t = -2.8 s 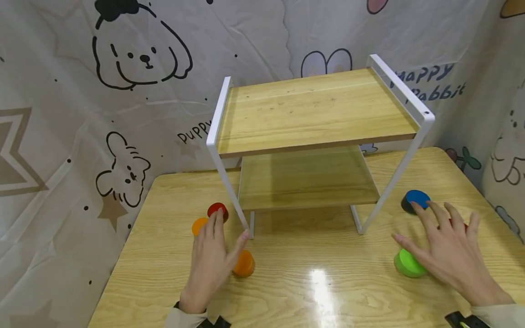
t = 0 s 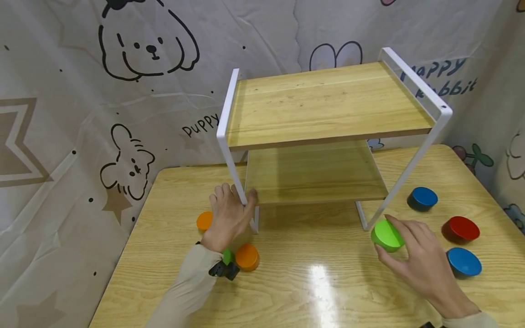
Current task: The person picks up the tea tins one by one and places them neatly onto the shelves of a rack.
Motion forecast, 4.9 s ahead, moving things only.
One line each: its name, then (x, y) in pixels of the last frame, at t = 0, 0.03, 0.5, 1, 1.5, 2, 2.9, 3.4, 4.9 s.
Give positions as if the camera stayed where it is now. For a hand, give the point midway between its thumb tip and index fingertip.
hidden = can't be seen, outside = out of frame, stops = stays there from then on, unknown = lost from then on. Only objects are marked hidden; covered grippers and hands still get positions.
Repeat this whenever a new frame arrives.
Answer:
green round tea tin: (387, 236) (386, 236) (374, 232) (351, 224) (327, 204) (296, 192) (268, 183) stops
right hand: (379, 230) (378, 230) (367, 226) (343, 218) (321, 201) (292, 190) (266, 180) (262, 178) (341, 205)

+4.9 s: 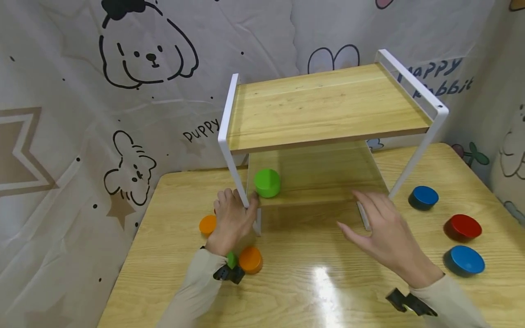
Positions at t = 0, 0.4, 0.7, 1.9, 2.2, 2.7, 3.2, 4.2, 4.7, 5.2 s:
blue round tea tin: (464, 261) (464, 261) (464, 261) (470, 261) (467, 260) (443, 249) (424, 239) (364, 221) (339, 206) (330, 198)
right hand: (342, 205) (369, 216) (394, 220) (466, 258) (465, 260) (436, 244) (416, 235) (357, 219) (333, 203) (324, 197)

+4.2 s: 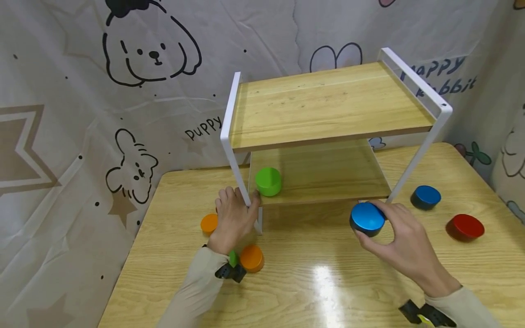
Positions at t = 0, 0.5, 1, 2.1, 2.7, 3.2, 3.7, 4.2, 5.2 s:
blue round tea tin: (367, 220) (343, 205) (333, 196) (308, 178) stops
right hand: (360, 218) (336, 202) (326, 196) (305, 177) (302, 175) (302, 176) (310, 176) (337, 186) (400, 216)

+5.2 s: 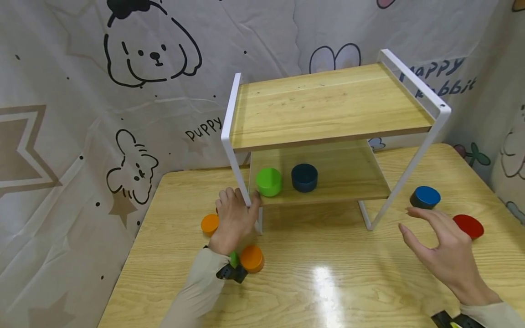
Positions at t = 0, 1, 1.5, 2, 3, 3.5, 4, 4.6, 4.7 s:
red round tea tin: (467, 227) (467, 227) (463, 228) (462, 228) (462, 229) (458, 229) (450, 228) (444, 222) (442, 221)
right hand: (400, 216) (458, 225) (463, 225) (460, 223) (459, 223) (454, 224) (443, 221) (438, 216) (436, 216)

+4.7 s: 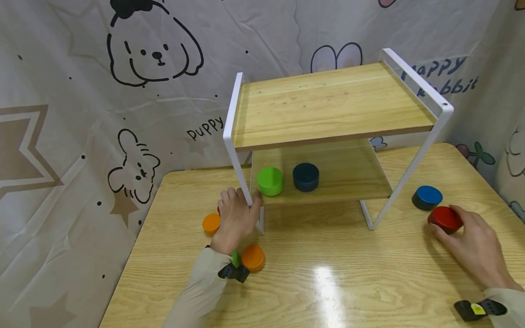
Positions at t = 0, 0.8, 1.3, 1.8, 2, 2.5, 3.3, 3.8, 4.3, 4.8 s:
red round tea tin: (445, 220) (434, 215) (427, 216) (410, 219) (405, 217) (392, 211) (363, 194) (355, 186) (346, 178) (341, 174)
right hand: (438, 215) (427, 210) (416, 212) (401, 216) (395, 215) (384, 208) (355, 192) (348, 185) (338, 175) (334, 171)

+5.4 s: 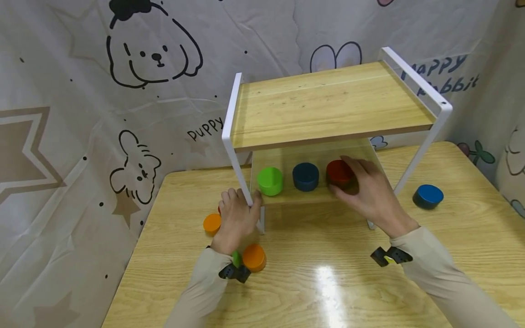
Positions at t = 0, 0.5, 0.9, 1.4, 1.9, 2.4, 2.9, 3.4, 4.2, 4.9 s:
right hand: (335, 172) (344, 179) (369, 195) (401, 203) (421, 197) (426, 195) (423, 194) (425, 193) (422, 194) (419, 194)

